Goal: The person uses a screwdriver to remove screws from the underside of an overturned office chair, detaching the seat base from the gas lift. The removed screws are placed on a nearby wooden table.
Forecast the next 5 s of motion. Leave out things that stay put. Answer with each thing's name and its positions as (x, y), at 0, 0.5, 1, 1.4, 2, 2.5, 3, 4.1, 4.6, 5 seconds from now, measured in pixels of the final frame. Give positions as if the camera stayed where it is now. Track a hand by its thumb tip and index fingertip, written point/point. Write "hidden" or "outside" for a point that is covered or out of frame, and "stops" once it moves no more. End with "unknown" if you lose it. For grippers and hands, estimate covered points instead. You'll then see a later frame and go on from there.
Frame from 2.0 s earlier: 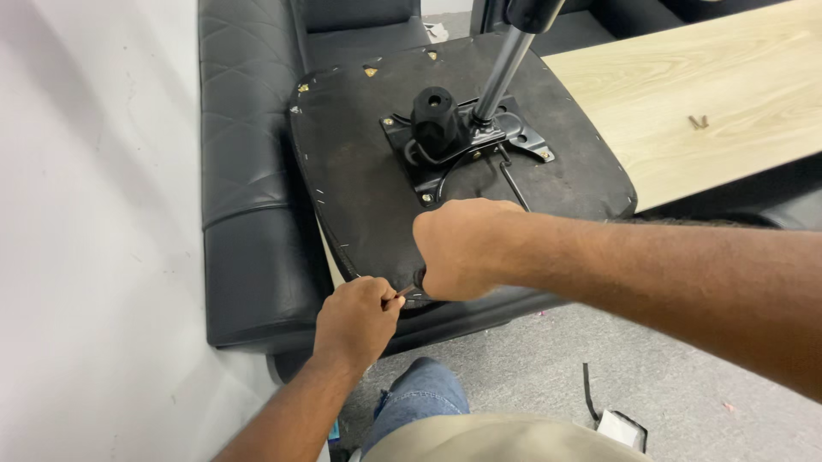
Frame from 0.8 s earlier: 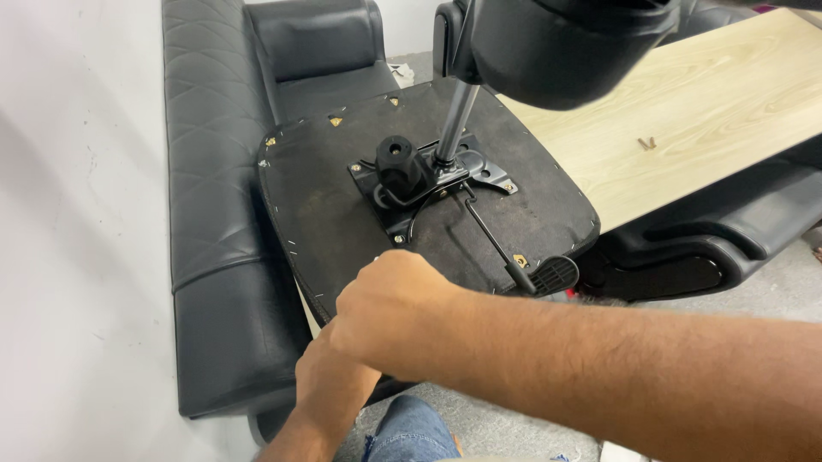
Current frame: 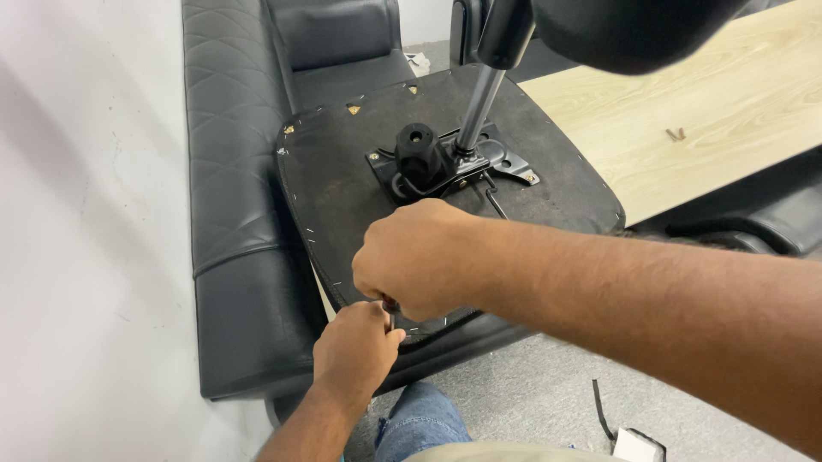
dark-handled screwdriver: (388, 308) (408, 293) (399, 274) (399, 301) (403, 303) (418, 274) (409, 297) (397, 271) (405, 302) (399, 282)
left hand: (400, 336)/(384, 342) (404, 324)/(380, 324) (403, 326)/(382, 309) (402, 328)/(381, 330) (401, 326)/(383, 326) (408, 332)/(387, 329) (403, 337)/(388, 326) (411, 325)/(384, 323) (412, 334)/(374, 339) (404, 328)/(386, 322)
right hand: (409, 302)/(393, 303) (434, 298)/(412, 296) (404, 291)/(385, 289) (382, 273)/(390, 267) (389, 279)/(387, 245) (398, 300)/(378, 277) (418, 277)/(406, 265) (407, 288)/(399, 262) (406, 278)/(410, 289) (405, 307)/(405, 278)

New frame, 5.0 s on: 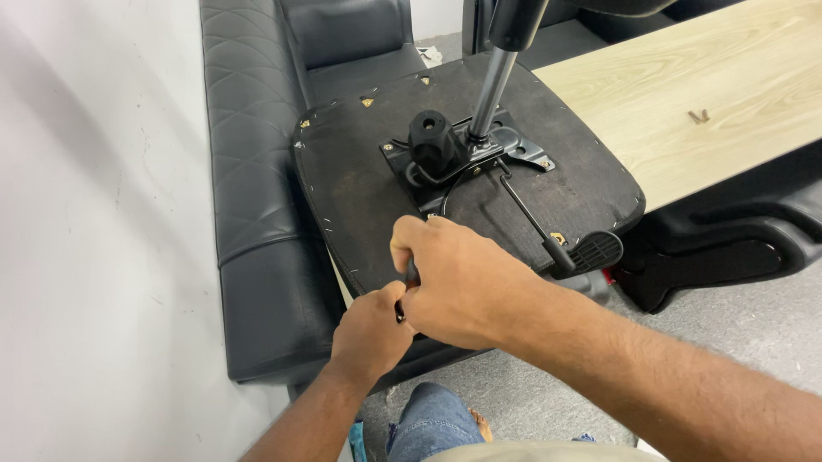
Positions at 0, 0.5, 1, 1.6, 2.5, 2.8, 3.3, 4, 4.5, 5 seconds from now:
dark-handled screwdriver: (411, 275) (422, 279) (422, 282) (422, 267) (445, 270) (440, 278) (439, 280) (435, 281) (436, 289) (434, 292)
left hand: (420, 321)/(402, 316) (430, 317)/(400, 312) (429, 319)/(397, 320) (434, 309)/(412, 305) (398, 307)/(396, 292) (409, 327)/(398, 318) (431, 305)/(399, 307) (399, 302)/(386, 319) (399, 320)/(385, 318) (407, 324)/(399, 347)
right hand: (418, 299)/(416, 270) (401, 263)/(418, 250) (420, 263)/(418, 258) (406, 292)/(423, 273) (451, 251)/(439, 252) (447, 249)/(435, 251) (448, 255)/(436, 257) (448, 257)/(438, 263) (445, 259)/(435, 261) (441, 260)/(435, 263)

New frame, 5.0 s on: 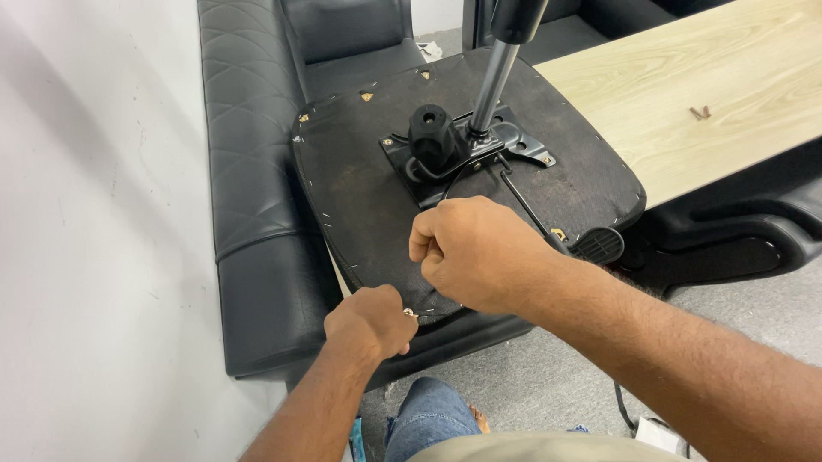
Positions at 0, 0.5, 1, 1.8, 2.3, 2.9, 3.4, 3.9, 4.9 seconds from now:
left hand: (404, 323)/(396, 346) (415, 303)/(392, 322) (398, 305)/(381, 314) (405, 301)/(389, 311) (417, 308)/(401, 310) (401, 317)/(404, 298) (401, 293)/(394, 309) (407, 318)/(396, 318) (423, 314)/(395, 312)
right hand: (437, 260)/(431, 263) (437, 260)/(429, 264) (438, 265)/(430, 272) (430, 260)/(419, 265) (429, 258)/(418, 263) (425, 256)/(418, 259) stops

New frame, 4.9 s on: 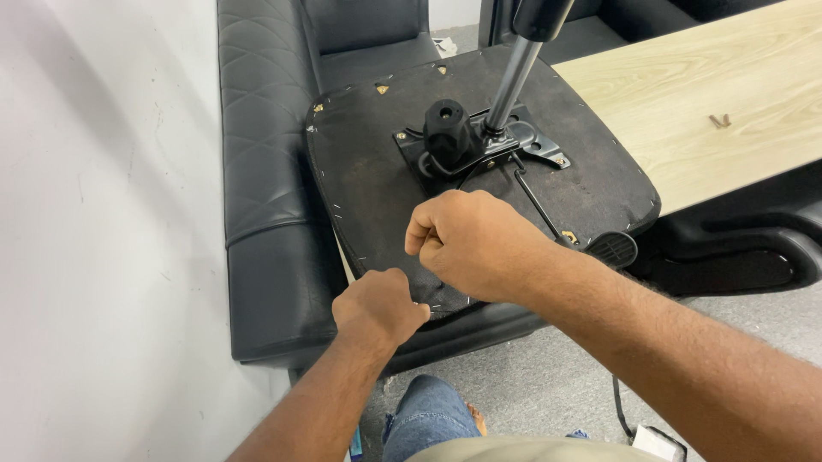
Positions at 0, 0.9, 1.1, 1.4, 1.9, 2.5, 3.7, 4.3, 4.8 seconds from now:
left hand: (424, 311)/(397, 309) (404, 299)/(412, 333) (404, 293)/(423, 328) (406, 309)/(431, 301) (454, 305)/(438, 327) (416, 295)/(399, 322) (412, 286)/(407, 288) (417, 287)/(399, 297) (400, 307)/(403, 284)

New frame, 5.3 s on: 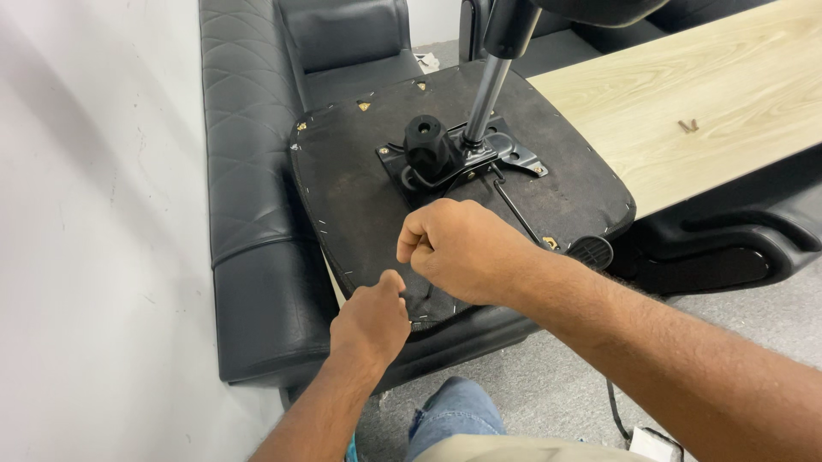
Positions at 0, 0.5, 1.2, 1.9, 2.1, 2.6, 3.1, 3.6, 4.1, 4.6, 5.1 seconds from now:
left hand: (402, 299)/(394, 292) (393, 319)/(383, 292) (401, 302)/(389, 318) (405, 315)/(406, 307) (392, 309)/(388, 301) (402, 295)/(390, 299) (408, 304)/(385, 309) (423, 307)/(389, 332) (395, 312)/(386, 337) (392, 323)/(399, 316) (406, 329)/(406, 327)
right hand: (427, 256)/(416, 262) (421, 246)/(410, 250) (429, 252)/(416, 256) (429, 249)/(418, 254) (427, 249)/(418, 253) (428, 249)/(417, 253) (426, 244)/(414, 251) (427, 244)/(414, 249) (427, 244)/(414, 250) (425, 244)/(413, 250) (417, 246)/(404, 251)

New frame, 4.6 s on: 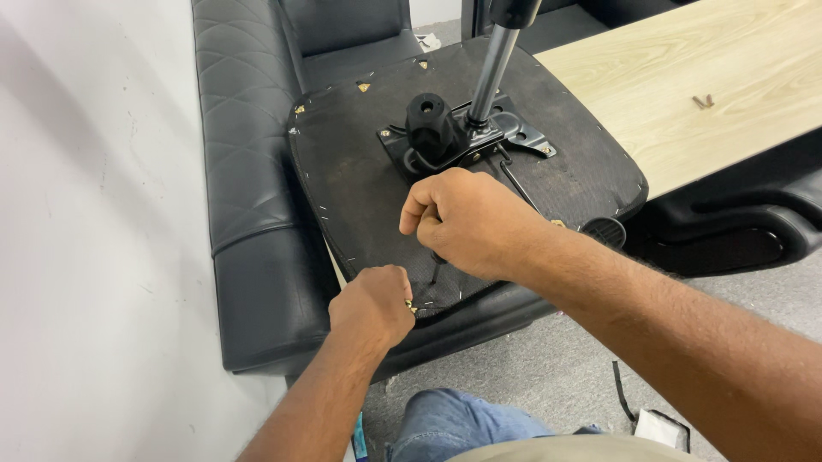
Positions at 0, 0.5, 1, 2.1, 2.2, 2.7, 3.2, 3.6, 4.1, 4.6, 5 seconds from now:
dark-handled screwdriver: (439, 259) (438, 272) (436, 280) (443, 264) stops
small brass screw: (408, 304) (413, 307) (407, 322) (415, 308) stops
left hand: (396, 311)/(403, 303) (410, 317)/(410, 314) (409, 296)/(384, 304) (412, 292)/(401, 294) (429, 306)/(416, 313) (421, 300)/(398, 304) (419, 299)/(393, 311) (412, 294)/(385, 314) (419, 315)/(398, 311) (402, 289)/(394, 322) (420, 325)/(409, 306)
right hand: (430, 228)/(417, 235) (422, 231)/(408, 235) (431, 245)/(417, 249) (432, 231)/(418, 235) (435, 228)/(421, 237) (429, 235)/(417, 240) stops

